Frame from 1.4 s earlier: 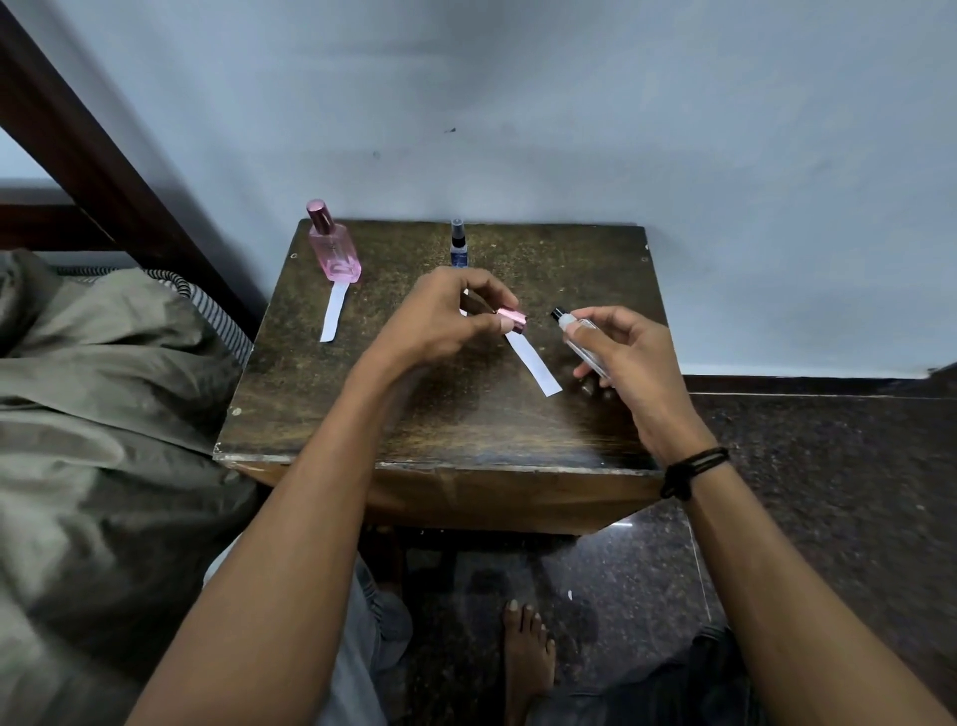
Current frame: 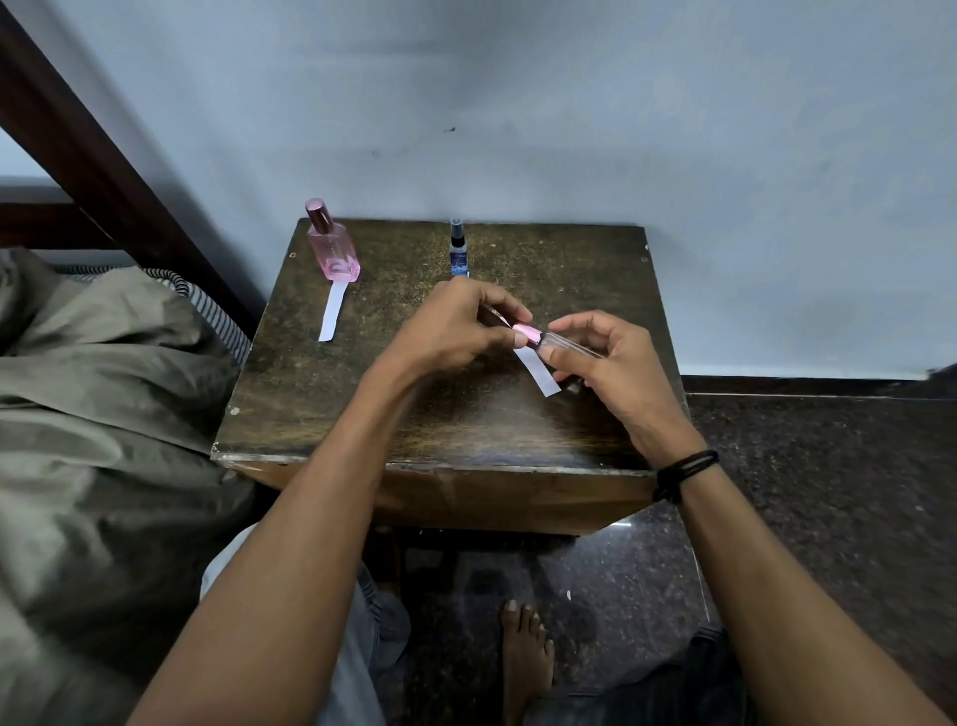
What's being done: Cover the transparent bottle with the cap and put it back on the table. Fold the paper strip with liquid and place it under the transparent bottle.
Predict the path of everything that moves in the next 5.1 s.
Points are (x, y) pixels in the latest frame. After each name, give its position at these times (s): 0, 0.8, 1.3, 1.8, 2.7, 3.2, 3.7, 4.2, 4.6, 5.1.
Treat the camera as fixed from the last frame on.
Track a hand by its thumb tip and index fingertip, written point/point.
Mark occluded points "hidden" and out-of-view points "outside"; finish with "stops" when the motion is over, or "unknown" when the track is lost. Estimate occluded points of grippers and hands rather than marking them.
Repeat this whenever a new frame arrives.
clear glass perfume bottle: (565, 352) (535, 328) (476, 340) (437, 350) stops
pink metallic bottle cap: (526, 334) (509, 286) (462, 299) (438, 312) (433, 318) stops
white paper strip: (535, 367) (535, 367) (535, 367) (535, 367) (538, 358) (565, 334) (606, 323) (591, 341) (592, 322) (600, 314)
left hand: (521, 342)/(528, 323) (520, 319)/(525, 267) (471, 335)/(480, 286) (445, 345)/(461, 298) (411, 249)/(422, 226) (541, 267)/(549, 253) (574, 321)/(576, 307) (575, 359)/(579, 353) (582, 345)/(586, 345) (585, 329)/(594, 325)
right hand: (542, 350)/(549, 331) (517, 324)/(536, 294) (463, 342)/(487, 306) (526, 323)/(514, 306) (546, 313)/(543, 314) (587, 287)/(581, 284) (628, 273)/(624, 269) (610, 294)/(607, 288) (597, 281)/(595, 276) (596, 281)/(592, 274)

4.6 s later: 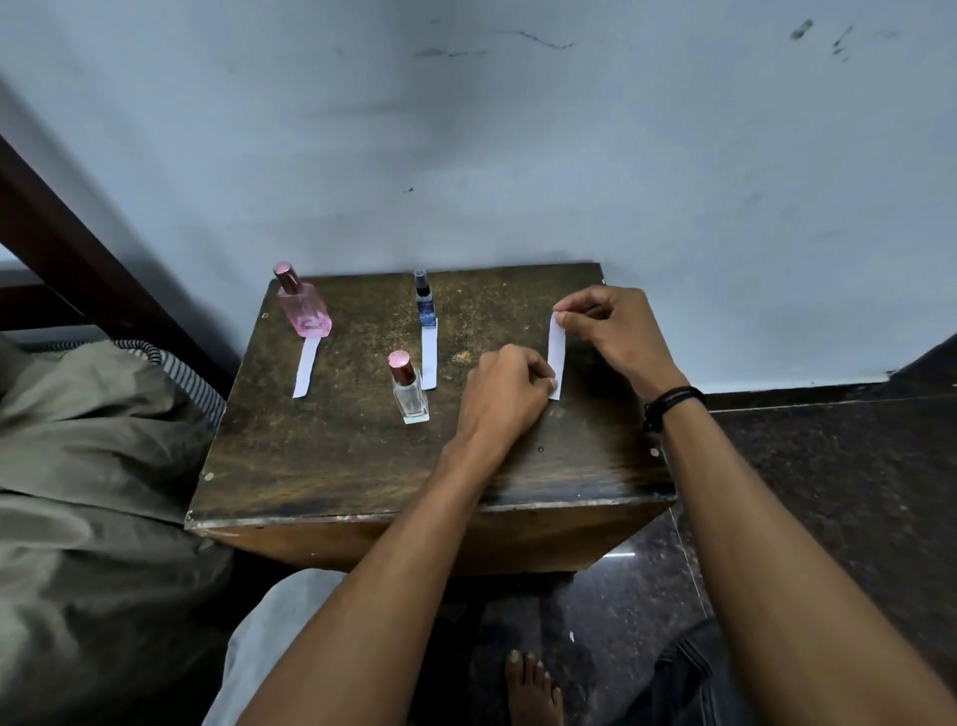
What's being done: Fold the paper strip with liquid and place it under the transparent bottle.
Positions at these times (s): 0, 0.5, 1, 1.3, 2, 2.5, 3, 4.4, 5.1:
clear glass perfume bottle: (411, 400) (411, 400) (411, 400) (411, 400) (411, 400) (411, 400) (411, 400) (560, 311) (561, 302)
pink metallic bottle cap: (401, 367) (401, 367) (401, 367) (401, 367) (401, 367) (401, 367) (401, 367) (569, 279) (566, 271)
left hand: (551, 379)/(555, 378) (552, 363)/(561, 358) (561, 365)/(561, 357) (560, 363)/(560, 358) (558, 379)/(559, 378) (532, 454)/(536, 450) (385, 447)/(381, 401) (535, 366)/(548, 305) (540, 348)/(550, 293)
right hand: (559, 317)/(556, 312) (560, 317)/(554, 310) (563, 316)/(556, 310) (566, 312)/(557, 309) (592, 321)/(574, 314) (541, 386)/(529, 380) (427, 407)/(434, 353) (567, 322)/(569, 286) (571, 312)/(571, 278)

